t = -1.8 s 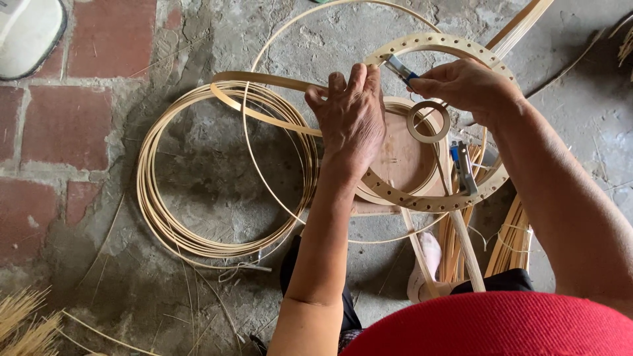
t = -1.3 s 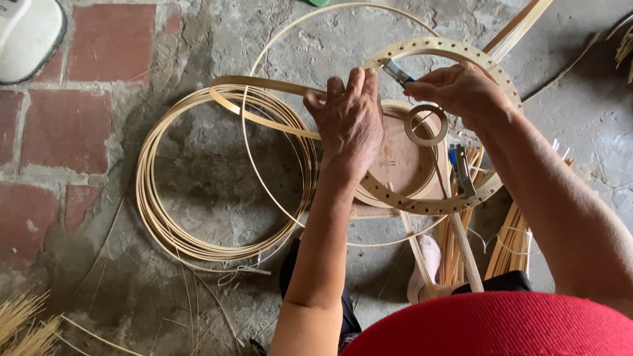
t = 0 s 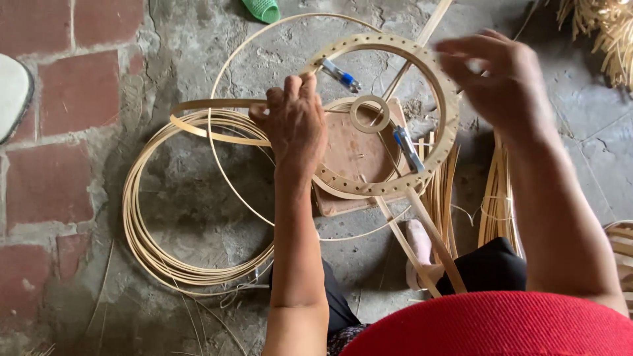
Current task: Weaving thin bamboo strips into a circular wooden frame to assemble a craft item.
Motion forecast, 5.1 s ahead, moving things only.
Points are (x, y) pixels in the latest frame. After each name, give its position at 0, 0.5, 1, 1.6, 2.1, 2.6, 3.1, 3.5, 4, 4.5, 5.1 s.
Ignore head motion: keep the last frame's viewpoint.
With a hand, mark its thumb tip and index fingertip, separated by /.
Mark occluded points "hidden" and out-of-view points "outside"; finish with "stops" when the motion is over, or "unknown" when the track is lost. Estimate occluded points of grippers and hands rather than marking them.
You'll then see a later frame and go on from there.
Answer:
round perforated wooden frame: (370, 114) (376, 106) (380, 107) (379, 109) (380, 105) (381, 107) stops
left hand: (317, 96)/(310, 74) (318, 114)/(308, 90) (357, 181)/(345, 148) (355, 181)/(347, 160) (356, 182)/(345, 158) (357, 183)/(348, 159) (358, 186)/(350, 161) (357, 183)/(349, 158) (359, 184)/(349, 164) (357, 182)/(348, 162) (357, 179)/(345, 160)
right hand: (437, 66)/(436, 54) (477, 97)/(471, 81) (464, 98)/(465, 76) (455, 104)/(461, 84) (457, 102)/(465, 80) (459, 104)/(465, 83) (432, 72)/(441, 55) (432, 64)/(437, 51) (434, 71)/(439, 50) (436, 71)/(440, 49) (440, 66)/(442, 53)

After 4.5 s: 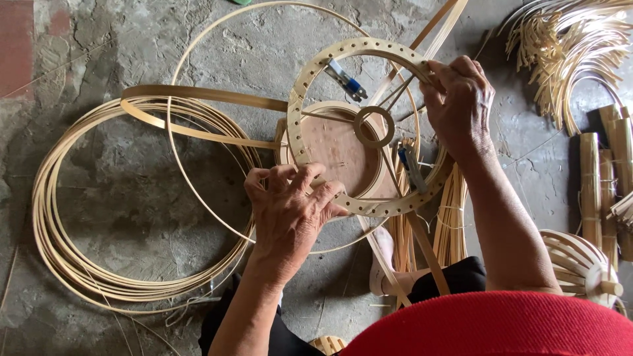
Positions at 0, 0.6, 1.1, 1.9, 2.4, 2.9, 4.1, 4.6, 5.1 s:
round perforated wooden frame: (374, 127) (374, 126) (371, 128) (377, 50) stops
flat bamboo strip: hidden hidden hidden hidden hidden hidden hidden (367, 167) (399, 157)
left hand: (348, 212)/(338, 190) (349, 211)/(336, 188) (346, 214)/(336, 190) (271, 170)/(265, 162) (262, 160)/(264, 166) (230, 154)/(229, 153) (279, 164)/(271, 173) (309, 158)/(294, 164) (305, 142)/(297, 142)
right hand: (424, 87)/(430, 63) (426, 82)/(430, 67) (420, 83)/(424, 68) (451, 177)/(454, 168) (428, 186)/(428, 172) (432, 184)/(430, 174) (347, 220)/(351, 214) (363, 216)/(365, 215) (395, 213)/(395, 209)

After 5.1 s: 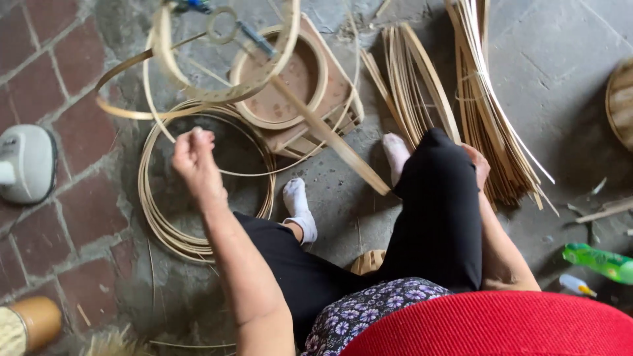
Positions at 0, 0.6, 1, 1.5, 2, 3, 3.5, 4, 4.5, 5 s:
flat bamboo strip: (437, 89) (450, 47) (316, 144) (305, 142) (319, 139) (384, 117) (329, 134) (477, 124) (557, 36) (505, 58)
left hand: (199, 133)/(206, 134) (193, 148)/(200, 142) (191, 169)/(203, 155) (191, 170)/(203, 155) (175, 162)/(200, 148) (209, 154)/(216, 147) (161, 169)/(187, 152) (197, 141)/(199, 132) (204, 131)/(207, 124) (219, 139)/(224, 135)
right hand: (460, 153)/(462, 148) (501, 122)/(498, 123) (430, 130)/(432, 125) (366, 128)/(369, 122) (351, 125)/(356, 120) (358, 111)/(357, 109) (347, 125)/(345, 115) (525, 52)/(520, 34) (572, 8)/outside (559, 32)/(543, 22)

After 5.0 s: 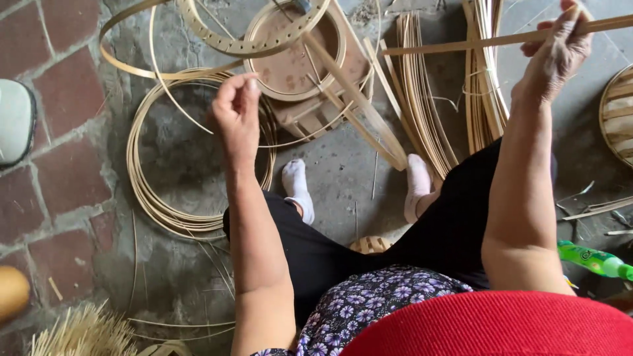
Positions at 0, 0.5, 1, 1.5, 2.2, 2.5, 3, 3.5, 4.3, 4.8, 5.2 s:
round perforated wooden frame: (257, 15) (257, 15) (257, 15) (257, 15) (257, 15) (257, 15) (257, 15) outside outside outside outside
flat bamboo strip: (524, 38) (513, 41) (484, 72) (451, 104) (452, 127) (473, 119) (418, 119) (332, 60) (328, 70) (326, 67) (323, 66)
left hand: (253, 83)/(256, 80) (327, 128)/(323, 100) (326, 109)/(329, 114) (345, 130)/(343, 125) (340, 109)/(355, 84) (332, 114)/(343, 85) (327, 113)/(335, 93) (284, 27)/(285, 18) (305, 9)/(306, 1) (304, 11)/(306, 3) (314, 20)/(308, 7)
right hand: (578, 14)/(563, 5) (545, 29)/(530, 31) (500, 64)/(493, 69) (402, 86)/(394, 82) (399, 114)/(392, 106) (479, 110)/(477, 104) (442, 62)/(435, 79) (353, 48)/(354, 57) stops

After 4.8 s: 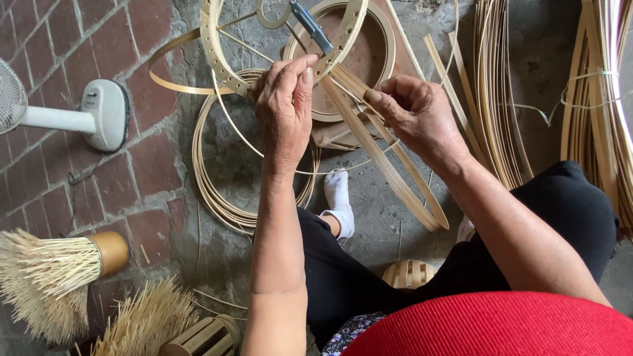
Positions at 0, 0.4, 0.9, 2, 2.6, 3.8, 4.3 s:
round perforated wooden frame: (279, 22) (279, 25) (282, 24) (286, 42) (295, 17) outside outside
flat bamboo strip: (363, 92) (359, 91) (361, 93) (377, 88) stops
flat bamboo strip: hidden hidden hidden hidden hidden (519, 70) outside
left hand: (308, 70)/(312, 58) (321, 76)/(315, 62) (323, 76)/(318, 62) (314, 79)/(312, 62) (282, 77)/(283, 71) (271, 60)/(275, 55) (267, 68)/(271, 62)
right hand: (370, 98)/(368, 103) (367, 99)/(369, 106) (366, 98)/(369, 110) (444, 71)/(441, 57) (492, 179)/(508, 147) (518, 140)/(519, 137) outside

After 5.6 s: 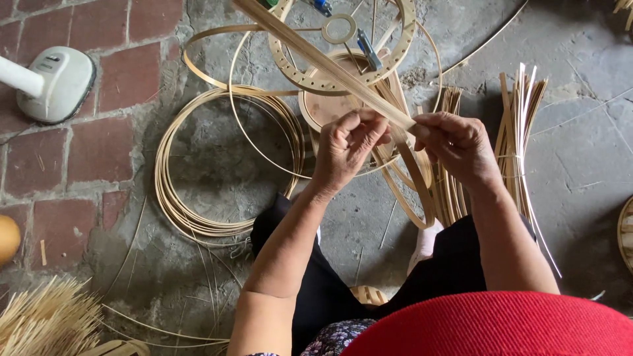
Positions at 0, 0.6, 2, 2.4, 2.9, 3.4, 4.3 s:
flat bamboo strip: (396, 117) (399, 116) (401, 130) (405, 131) (409, 121) (422, 105) (349, 73)
thin bamboo sliver: hidden hidden hidden hidden hidden (357, 99) (208, 120)
left hand: (380, 126)/(385, 121) (394, 129)/(397, 125) (347, 96)/(349, 96) (281, 78)/(282, 76) (378, 111)/(379, 107) (372, 109)/(378, 112) (345, 111)/(361, 115)
right hand: (420, 133)/(411, 125) (409, 130)/(411, 122) (404, 132)/(407, 128) (413, 131)/(419, 130) (420, 129)/(421, 121) (434, 118)/(434, 112) (405, 119)/(408, 121)

